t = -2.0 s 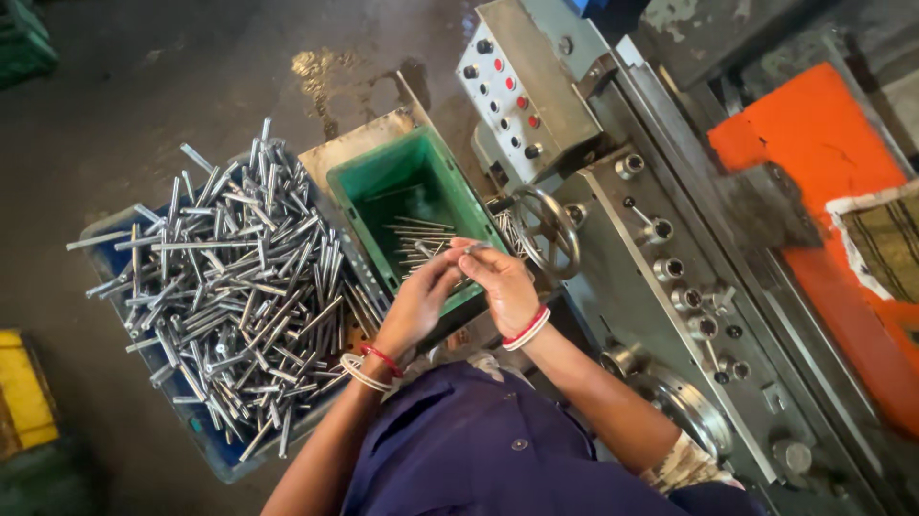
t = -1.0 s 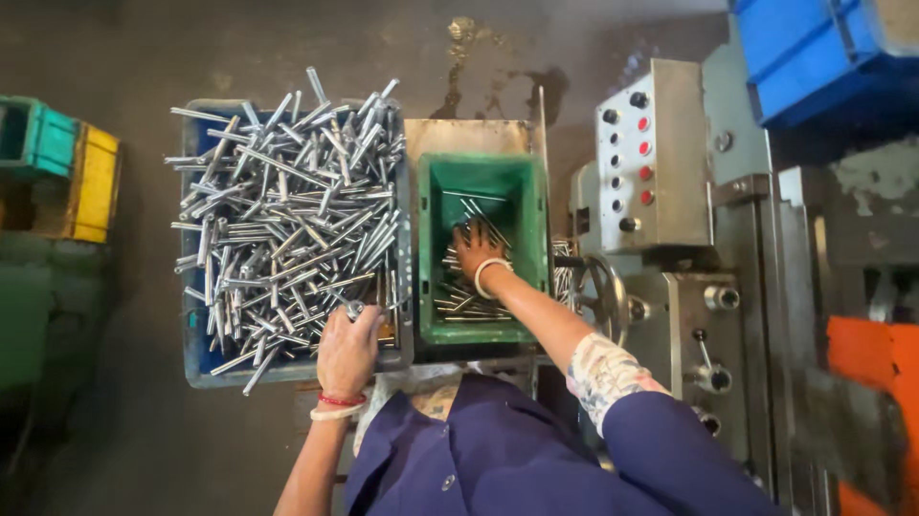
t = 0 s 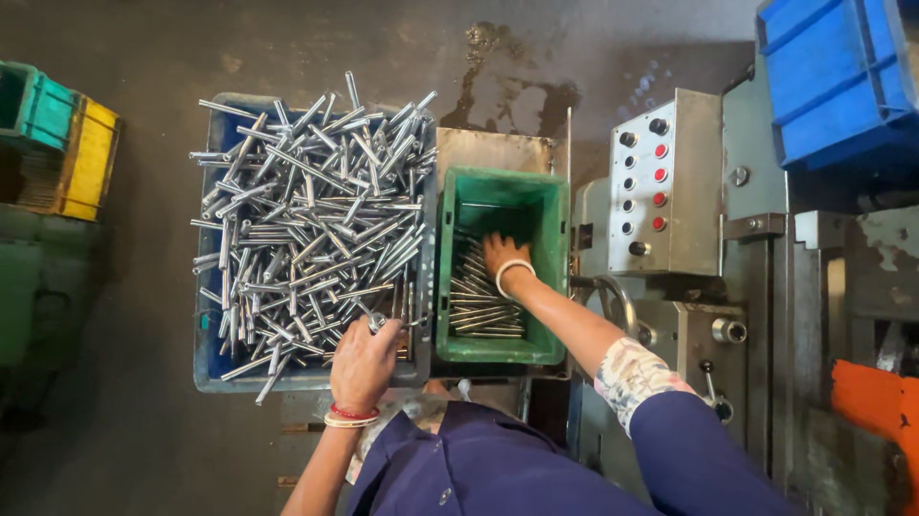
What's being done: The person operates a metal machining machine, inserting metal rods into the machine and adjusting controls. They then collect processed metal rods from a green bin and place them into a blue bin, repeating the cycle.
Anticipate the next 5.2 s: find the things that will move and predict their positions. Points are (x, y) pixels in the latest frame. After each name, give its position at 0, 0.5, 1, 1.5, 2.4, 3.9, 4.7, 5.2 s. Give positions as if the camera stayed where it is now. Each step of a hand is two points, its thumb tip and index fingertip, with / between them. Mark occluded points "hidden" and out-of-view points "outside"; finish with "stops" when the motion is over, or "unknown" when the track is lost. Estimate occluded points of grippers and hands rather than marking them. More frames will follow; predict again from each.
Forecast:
right hand: (486, 250)/(483, 230) (488, 255)/(487, 242) (486, 228)/(484, 222) (500, 226)/(508, 222) (499, 242)/(512, 235) (468, 257)/(463, 252) (475, 265)/(469, 260) (487, 305)/(483, 277)

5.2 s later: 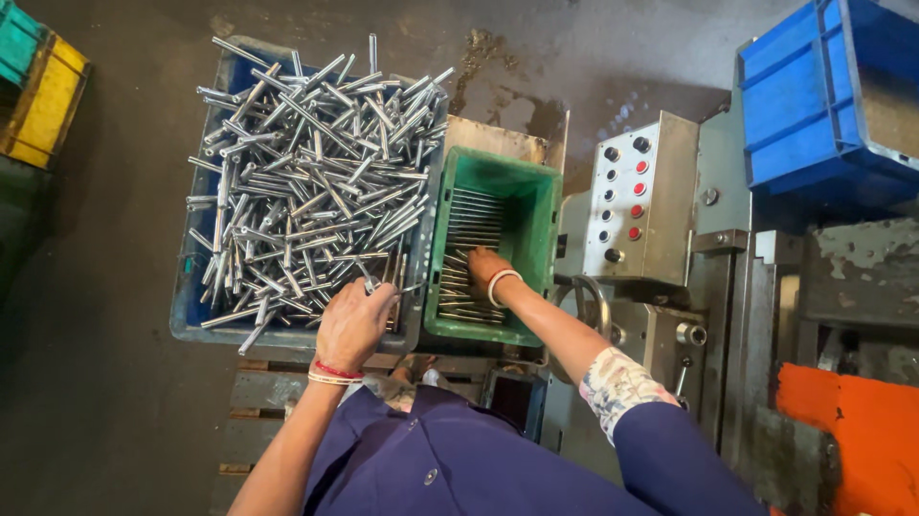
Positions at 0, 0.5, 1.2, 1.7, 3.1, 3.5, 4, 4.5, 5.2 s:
right hand: (468, 285)/(468, 257) (464, 318)/(462, 251) (459, 294)/(461, 265) (462, 282)/(464, 268) (474, 252)/(473, 249) (466, 248)/(459, 244) (459, 241)/(454, 236) (486, 275)/(499, 262) (491, 256)/(496, 252)

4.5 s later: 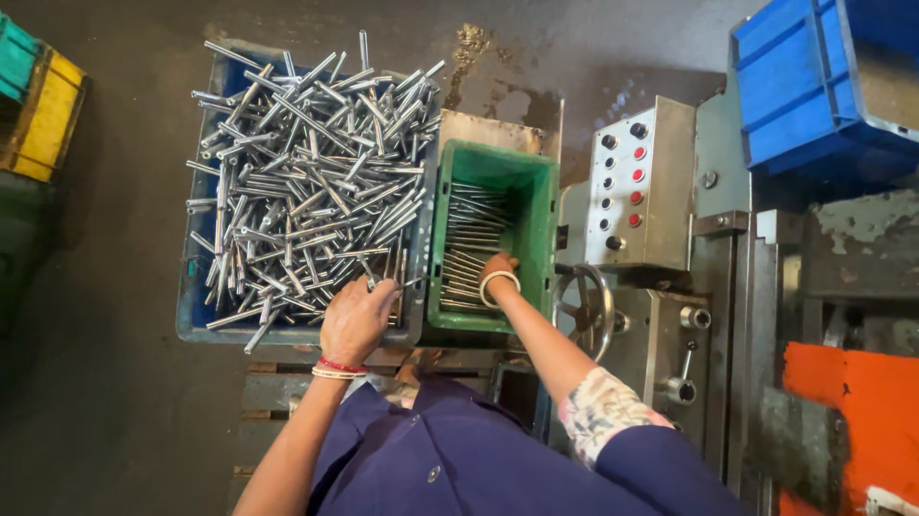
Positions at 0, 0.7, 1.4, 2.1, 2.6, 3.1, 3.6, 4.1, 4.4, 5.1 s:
right hand: (486, 266)/(499, 252) (490, 246)/(495, 242) (486, 285)/(489, 284) (473, 273)/(471, 270) (482, 296)/(489, 295) (482, 288)/(485, 291) (489, 280)/(489, 282) stops

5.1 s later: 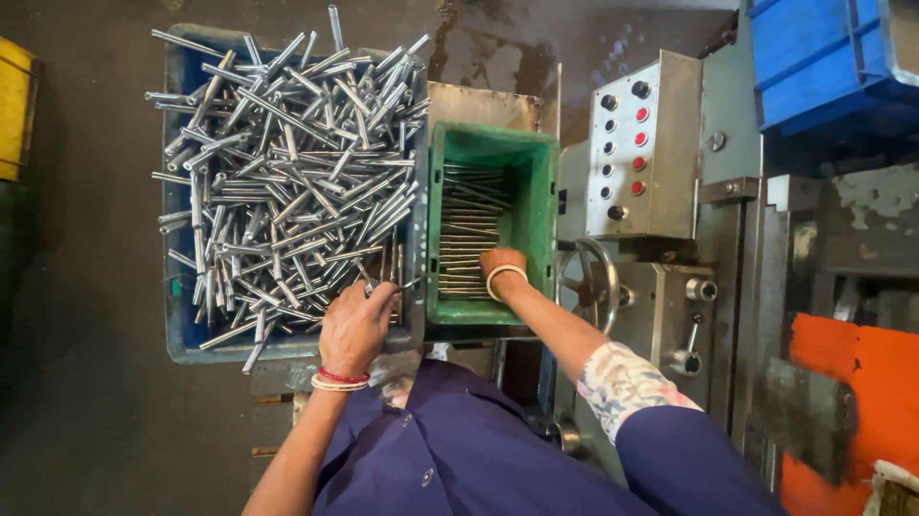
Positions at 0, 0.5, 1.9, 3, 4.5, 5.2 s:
small metal gauge tool: (370, 287) (371, 286) (371, 287) (369, 288) (374, 288) (414, 284)
bunch of steel rods: hidden hidden hidden hidden (468, 210) (541, 288)
left hand: (394, 297)/(388, 293) (395, 297)/(390, 290) (397, 299)/(391, 295) (396, 299)/(389, 296) (400, 301)/(395, 294) (437, 302)/(442, 292)
right hand: (489, 259)/(489, 263) (478, 265)/(479, 268) (488, 294)/(491, 294) (446, 255)/(446, 254) (456, 228)/(456, 203) (528, 283)/(529, 288)

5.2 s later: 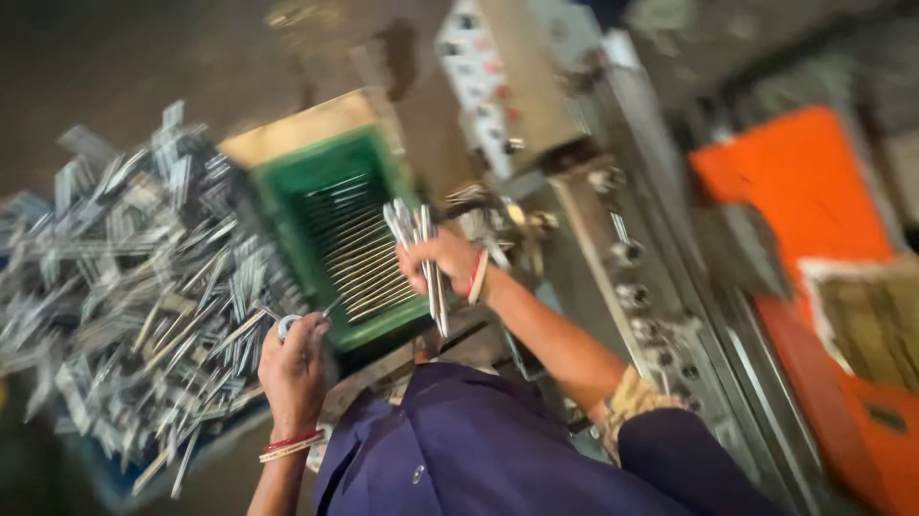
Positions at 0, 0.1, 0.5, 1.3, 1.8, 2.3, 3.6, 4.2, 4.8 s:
small metal gauge tool: (289, 324) (350, 280) (569, 255) hidden hidden hidden hidden hidden hidden
bunch of steel rods: (424, 261) (481, 293) (573, 424) (542, 305) (356, 285) (230, 294) (172, 413) (234, 359) (253, 370)
left hand: (324, 328)/(323, 317) (386, 299)/(385, 290) (610, 282)/(614, 276) (336, 339)/(344, 315) (326, 296)/(316, 271) (190, 281)/(189, 286) (138, 397)/(134, 388) (209, 345)/(219, 322) (238, 350)/(238, 333)
right hand: (408, 263)/(412, 266) (461, 287)/(465, 294) (561, 418)/(559, 413) (529, 303)/(525, 299) (351, 300)/(348, 290) (306, 250)/(295, 254) (279, 365)/(273, 360) (215, 299)/(209, 286) (381, 298)/(381, 292)

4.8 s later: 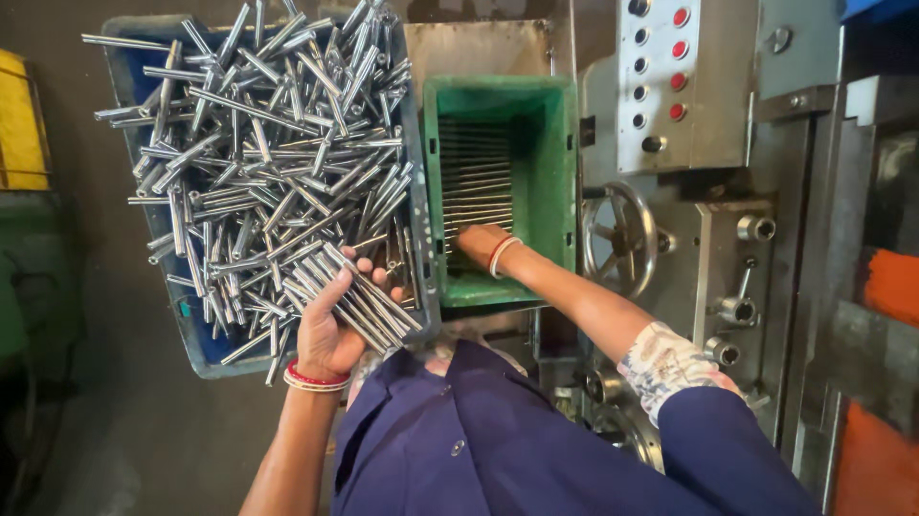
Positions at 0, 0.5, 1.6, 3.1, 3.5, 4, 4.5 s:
bunch of steel rods: (353, 298) (343, 298) (363, 306) (365, 289) (363, 293) (373, 294) (397, 284)
left hand: (345, 274)/(347, 254) (336, 276)/(337, 253) (356, 287)/(357, 259) (355, 274)/(357, 246) (358, 277)/(359, 249) (367, 274)/(369, 247) (385, 259)/(395, 228)
right hand: (464, 254)/(465, 247) (459, 273)/(465, 259) (504, 230)/(508, 231) (491, 183)/(504, 160) (450, 163)/(454, 146) (451, 166)/(450, 147) (418, 275)/(418, 265)

